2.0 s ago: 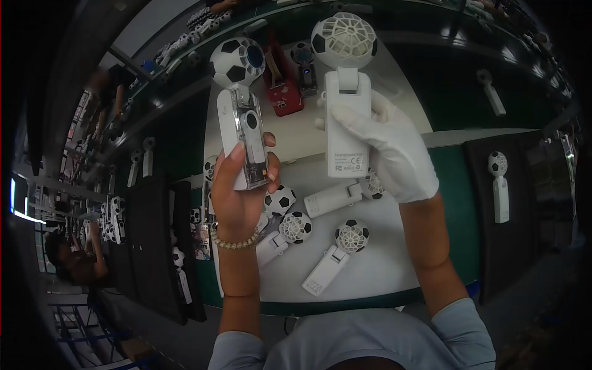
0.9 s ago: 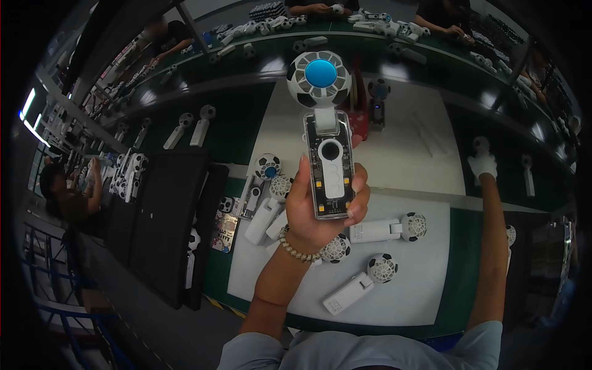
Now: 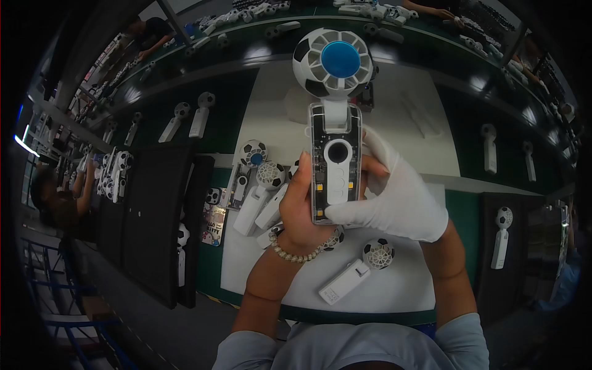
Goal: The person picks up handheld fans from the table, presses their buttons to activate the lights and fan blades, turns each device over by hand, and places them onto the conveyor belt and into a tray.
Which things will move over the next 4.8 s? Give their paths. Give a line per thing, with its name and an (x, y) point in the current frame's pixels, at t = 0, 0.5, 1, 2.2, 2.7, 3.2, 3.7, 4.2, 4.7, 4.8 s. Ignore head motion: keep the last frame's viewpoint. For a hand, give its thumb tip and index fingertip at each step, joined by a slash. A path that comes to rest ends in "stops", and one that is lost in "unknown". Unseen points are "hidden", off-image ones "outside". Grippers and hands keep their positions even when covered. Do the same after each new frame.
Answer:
white soccer-ball handheld fan: (335, 131) (319, 147) (302, 158) (117, 137) (76, 156) (67, 170) (98, 157) (206, 137) (471, 120) (472, 124)
white soccer-ball handheld fan: (174, 122) (174, 122) (174, 122) (174, 122) (174, 122) (174, 122) (174, 122) (174, 122) (220, 113) (222, 113)
left hand: (288, 151)/(355, 134) (282, 148)/(355, 132) (274, 156)/(351, 134) (138, 175)/(171, 133) (146, 165)/(178, 128) (152, 166)/(173, 129) (150, 167)/(168, 128) (229, 142)/(314, 156) (241, 124)/(220, 122) (244, 124)/(219, 118)
right hand: (332, 210)/(339, 138) (355, 158)/(338, 170) (359, 160)/(332, 162) (246, 104)/(260, 95) (195, 113)/(192, 100) (203, 208)/(172, 170) (216, 217)/(192, 174) (283, 76)/(248, 104) (460, 118)/(466, 121) (462, 127)/(471, 124)

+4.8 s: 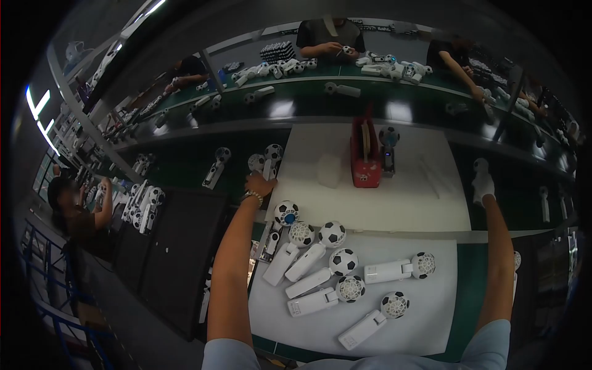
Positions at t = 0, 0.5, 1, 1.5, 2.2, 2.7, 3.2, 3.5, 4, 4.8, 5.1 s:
white soccer-ball handheld fan: (482, 179) (489, 182) (501, 195) stops
white soccer-ball handheld fan: (256, 169) (253, 180) (276, 199) (272, 200) (333, 200) (347, 209) (339, 203) (317, 196) (295, 189) (280, 184) (278, 182)
white soccer-ball handheld fan: (272, 162) (267, 168) (311, 195) (311, 197) (395, 188) (398, 198) (406, 198) (472, 181) (468, 173) (520, 200) (520, 200)
left hand: (276, 182)/(252, 173) (268, 173)/(265, 180) (282, 188)/(287, 190) (275, 186)/(281, 190) (316, 195)/(342, 187) (322, 198)/(361, 185) (315, 193)/(350, 192) (299, 188)/(328, 185) (302, 188)/(302, 176) (276, 183)/(281, 170) (286, 187)/(289, 173)
right hand: (473, 182)/(481, 178) (480, 189)/(489, 176) (347, 210)/(354, 191) (332, 207)/(334, 198) (401, 195)/(382, 193) (399, 206)/(386, 197) (418, 195)/(402, 189) (470, 184)/(472, 175) (461, 163)/(468, 152) (376, 121)/(380, 112) (405, 135)/(412, 127)

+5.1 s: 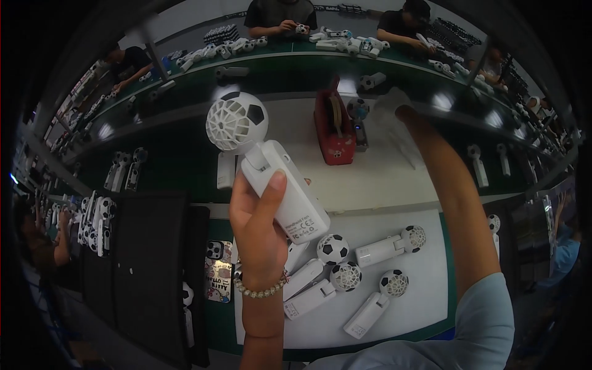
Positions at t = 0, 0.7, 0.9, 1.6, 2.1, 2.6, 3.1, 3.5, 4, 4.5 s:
white soccer-ball handheld fan: (268, 168) (362, 166) (422, 150) (483, 156) (426, 167) (413, 170) (412, 173) (456, 151) (461, 157) (510, 171)
white soccer-ball handheld fan: (226, 166) (226, 166) (232, 157) (242, 140) (359, 168) (357, 174) (357, 191) (338, 204) (364, 191) (434, 156)
left hand: (275, 174)/(270, 155) (343, 157)/(336, 153) (267, 146)/(247, 142) (240, 147)/(238, 148) (340, 182)/(326, 152) (349, 188)/(314, 155) (321, 182)/(346, 170) (277, 209)/(330, 203) (341, 185)/(344, 195) (368, 143)/(358, 143)
right hand: (377, 107)/(382, 98) (348, 192)/(332, 180) (391, 167)/(379, 154) (429, 146)/(414, 145) (405, 160)/(383, 158) (405, 167)/(388, 156) (413, 154)/(381, 156) (454, 141)/(439, 133) (447, 157)/(458, 141) (410, 146)/(398, 147)

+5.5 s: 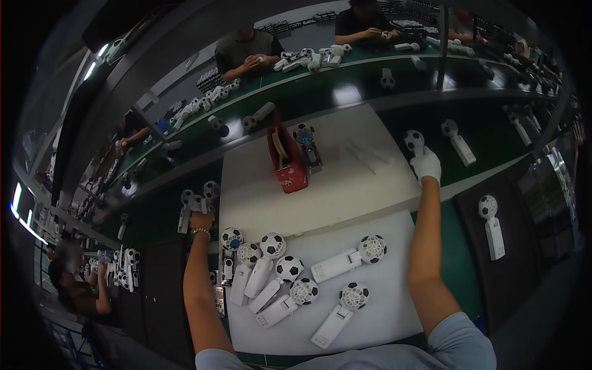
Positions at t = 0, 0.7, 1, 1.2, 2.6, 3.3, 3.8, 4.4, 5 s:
white soccer-ball handheld fan: (419, 154) (362, 193) stops
white soccer-ball handheld fan: (196, 211) (220, 227) (218, 246) (218, 237) (216, 256) (226, 256) (197, 262) (208, 246) (278, 218)
white soccer-ball handheld fan: (209, 202) (228, 239) (226, 246) (233, 246) (239, 236) (258, 234) (252, 223) (421, 146) (468, 148)
left hand: (213, 212)/(204, 215) (220, 229)/(244, 218) (252, 243)/(271, 232) (248, 236)/(269, 227) (223, 226)/(248, 228) (238, 222)/(258, 225) (248, 242)/(262, 222) (271, 235)/(246, 212) (262, 173)/(264, 175)
right hand: (418, 154)/(422, 148) (279, 222)/(274, 222) (287, 214)/(272, 226) (280, 218)/(269, 226) (306, 182)/(281, 211) (308, 192)/(295, 202) (292, 202)/(302, 194) (425, 151)/(428, 131) (295, 222)/(290, 197)

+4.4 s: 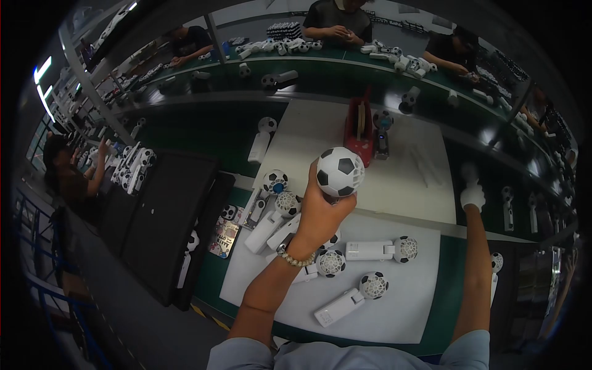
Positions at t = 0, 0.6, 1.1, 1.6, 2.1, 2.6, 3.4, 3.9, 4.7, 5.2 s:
white soccer-ball handheld fan: (339, 176) (412, 181) (480, 177) (466, 189) (465, 188) (517, 206) stops
white soccer-ball handheld fan: (471, 185) (520, 209) stops
white soccer-ball handheld fan: (262, 140) (262, 140) (260, 136) (279, 130) (340, 179) (408, 196) (443, 205) (453, 199) (448, 178) (459, 181)
white soccer-ball handheld fan: (381, 250) (381, 250) (381, 250) (381, 250) (381, 250) (381, 250) (376, 251) (382, 201) (346, 176) (343, 175)
left hand: (356, 195)/(337, 162) (373, 135)/(358, 138) (264, 148)/(244, 151) (272, 133)/(278, 142) (331, 210)/(339, 198) (403, 210)/(399, 225) (366, 255)/(374, 242) (391, 222)/(383, 193) (358, 178)/(365, 185) (345, 167)/(355, 178)
right hand: (469, 191)/(478, 177) (384, 193)/(380, 169) (472, 164)/(457, 160) (458, 186)/(465, 185) (461, 185)/(467, 179) (405, 179)/(389, 181) (431, 213)/(419, 179) (448, 193)/(434, 174) (459, 168)/(446, 168) (453, 184)/(461, 174)

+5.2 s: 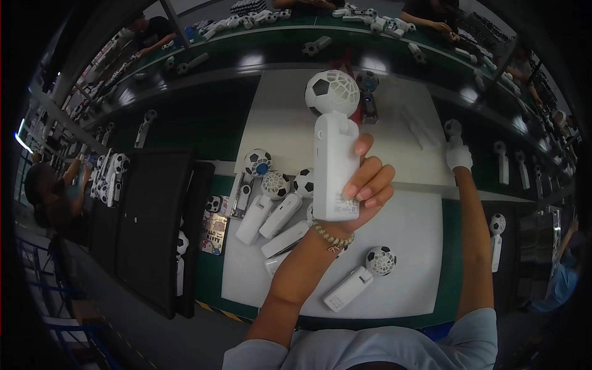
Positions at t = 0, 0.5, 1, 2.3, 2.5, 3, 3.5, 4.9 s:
white soccer-ball handheld fan: (455, 142) (490, 158) stops
white soccer-ball handheld fan: (335, 146) (384, 164) (415, 144) (395, 163) (386, 212) (385, 213) (385, 213) hidden
white soccer-ball handheld fan: (291, 235) (297, 226) (303, 217) (353, 156) (344, 152) (212, 170) (210, 168) (247, 156)
left hand: (340, 138)/(356, 150) (392, 213)/(374, 181) (307, 233)/(298, 218) (375, 166)/(357, 137) (356, 153)/(352, 131) (207, 165)/(212, 143) (186, 165)/(195, 143) (194, 167)/(222, 139)
right hand: (449, 144)/(456, 134) (400, 144)/(383, 149) (441, 140)/(419, 135) (407, 163)/(401, 168) (385, 222)/(389, 215) (287, 148)/(296, 133) (257, 119)/(257, 105) (301, 242)/(280, 220)

